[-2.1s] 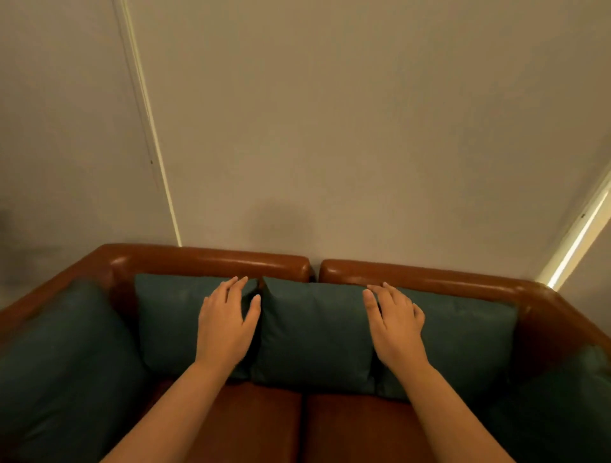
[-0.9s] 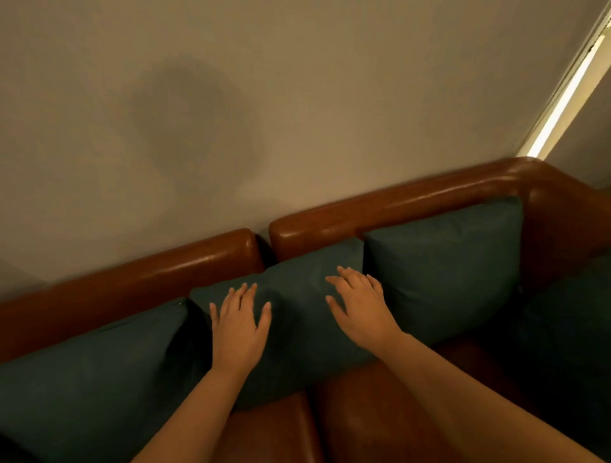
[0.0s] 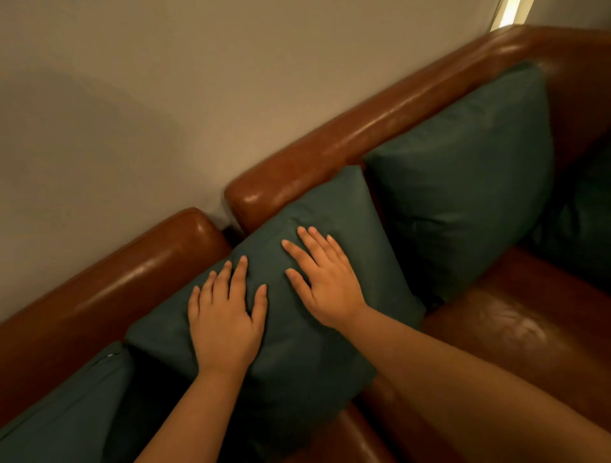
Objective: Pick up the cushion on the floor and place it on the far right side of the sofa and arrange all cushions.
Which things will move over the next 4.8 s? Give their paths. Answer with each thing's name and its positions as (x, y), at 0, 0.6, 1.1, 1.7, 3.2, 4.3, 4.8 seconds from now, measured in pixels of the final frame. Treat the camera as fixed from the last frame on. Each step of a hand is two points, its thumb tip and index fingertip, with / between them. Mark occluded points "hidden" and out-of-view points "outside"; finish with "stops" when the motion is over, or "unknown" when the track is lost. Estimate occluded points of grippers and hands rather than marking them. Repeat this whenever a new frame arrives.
teal cushion: (286, 320) (282, 314) (293, 313) (297, 311) (295, 305) stops
left hand: (261, 289)/(239, 268) (239, 288)/(208, 284) (285, 268)/(263, 255) (236, 307)/(197, 293) (237, 322)/(191, 307) unknown
right hand: (289, 266)/(287, 239) (293, 254)/(289, 236) (290, 261)/(280, 245) (339, 231)/(335, 207) (366, 252)/(356, 218) unknown

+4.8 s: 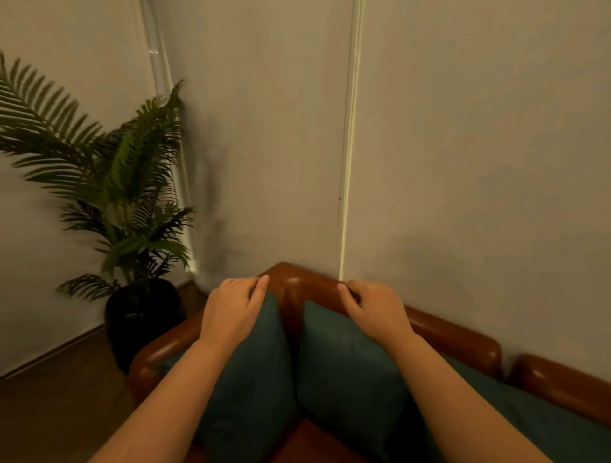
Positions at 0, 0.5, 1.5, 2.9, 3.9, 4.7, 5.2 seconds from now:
teal cushion: (348, 377) (348, 377) (348, 377) (349, 364) (351, 368) stops
left hand: (264, 278)/(263, 292) (219, 288)/(223, 304) (320, 284)/(319, 277) (336, 327)/(337, 318) (326, 323)/(324, 312) (320, 343)/(310, 327) (323, 347)/(309, 336)
right hand: (340, 285)/(348, 301) (289, 298)/(297, 316) (361, 299)/(363, 299) (355, 340)/(366, 332) (379, 350)/(393, 345) (369, 372)/(386, 362) (368, 375)/(388, 367)

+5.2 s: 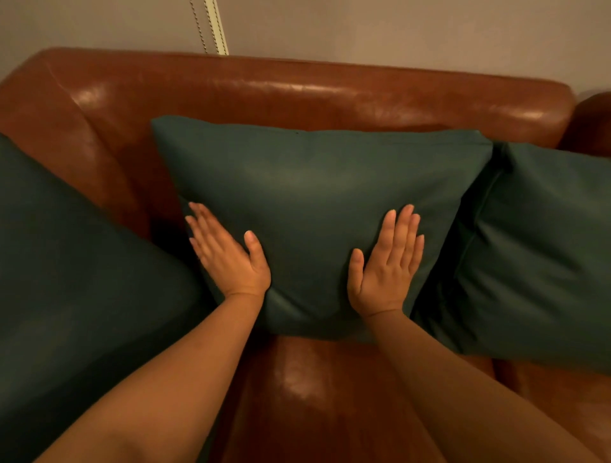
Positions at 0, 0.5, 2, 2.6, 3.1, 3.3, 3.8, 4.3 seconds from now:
teal cushion: (315, 227) (302, 212) stops
teal cushion: (76, 296) (76, 296) (76, 296) (109, 372) (118, 369) (121, 370) (128, 363) (116, 365)
left hand: (244, 225)/(202, 209) (222, 240)/(173, 214) unknown
right hand: (361, 241)/(396, 210) (370, 272)/(403, 233) unknown

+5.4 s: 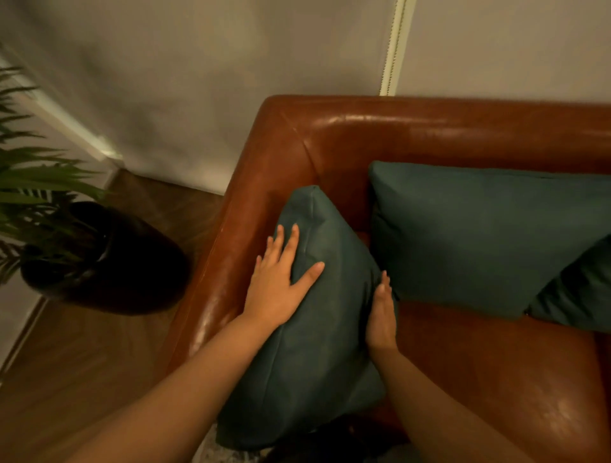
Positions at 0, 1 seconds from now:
teal cushion: (310, 320) (322, 324)
left hand: (324, 266)/(295, 224) (314, 342)/(276, 295)
right hand: (378, 288)/(383, 274) (352, 315)/(370, 297)

